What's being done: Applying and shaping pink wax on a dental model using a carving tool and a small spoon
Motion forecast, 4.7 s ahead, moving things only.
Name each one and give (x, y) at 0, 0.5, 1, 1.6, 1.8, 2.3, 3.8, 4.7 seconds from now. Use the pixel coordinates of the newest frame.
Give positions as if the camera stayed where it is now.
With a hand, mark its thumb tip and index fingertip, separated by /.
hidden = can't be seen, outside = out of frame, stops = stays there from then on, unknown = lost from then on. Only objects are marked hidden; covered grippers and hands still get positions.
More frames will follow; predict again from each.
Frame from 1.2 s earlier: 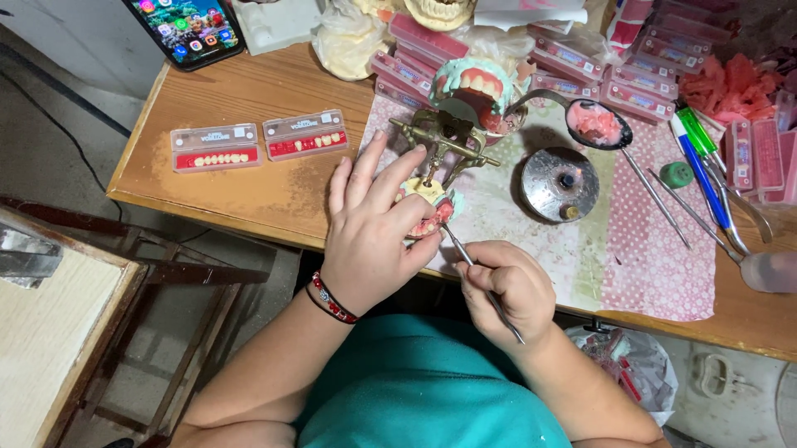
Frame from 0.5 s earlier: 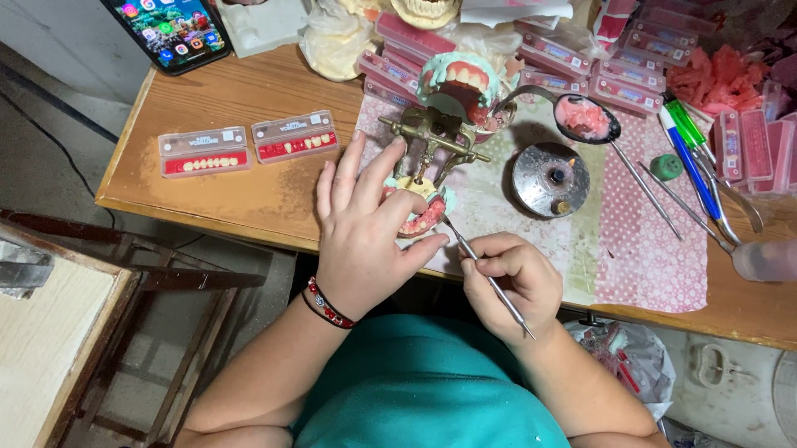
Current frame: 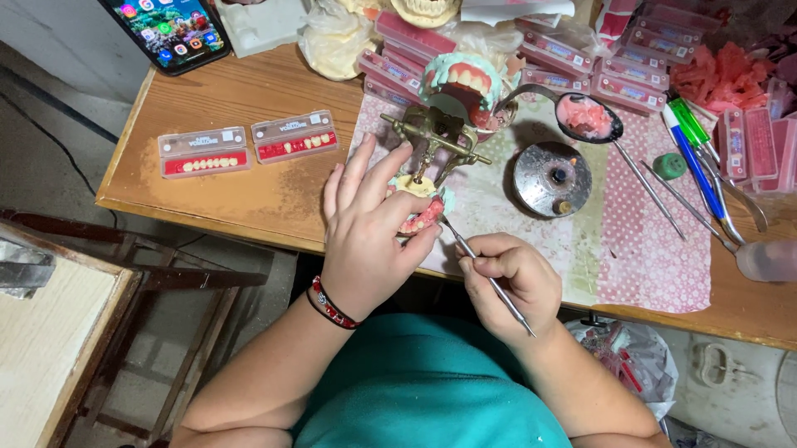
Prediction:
metal wax carving tool: (487, 274) (475, 274) (508, 235) (498, 263) (486, 266) stops
left hand: (433, 224)/(425, 217) (432, 226)/(420, 222) (429, 227)/(420, 220) (435, 234)/(410, 193) (426, 230)/(405, 185) (422, 227)/(403, 178) (440, 228)/(404, 178) (442, 229)/(409, 176)
right hand: (466, 264)/(481, 274) (453, 262)/(469, 272) (459, 217)/(486, 233) (465, 248)/(491, 259) (457, 254)/(482, 265) (450, 252)/(470, 265) (456, 256)/(478, 267) (461, 254)/(484, 268)

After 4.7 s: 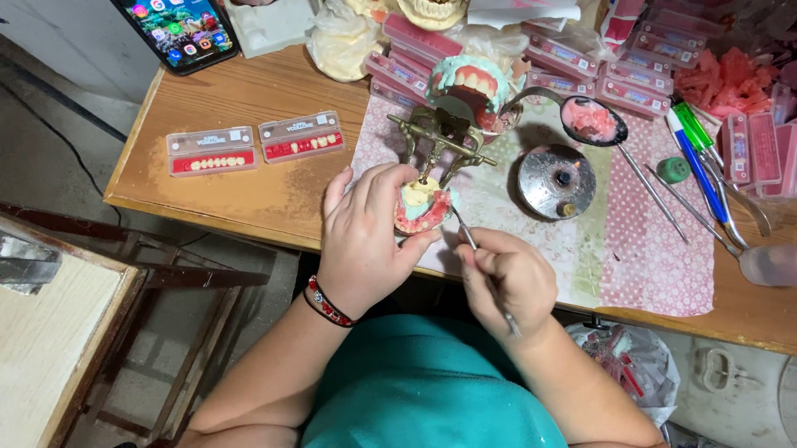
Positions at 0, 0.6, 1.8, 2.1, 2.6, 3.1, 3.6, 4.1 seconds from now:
metal wax carving tool: (483, 268) (473, 246) (733, 197) (688, 113) (752, 139) (511, 166) (510, 165) (509, 201)
left hand: (445, 229)/(413, 177) (426, 232)/(405, 174) (445, 229)/(404, 168) stops
right hand: (463, 254)/(486, 268) (448, 221)/(462, 243) (671, 149)/(717, 187) (622, 107)/(667, 123) (663, 126)/(731, 144) (495, 193)/(505, 190) (505, 192)/(506, 193) (510, 218)/(511, 234)

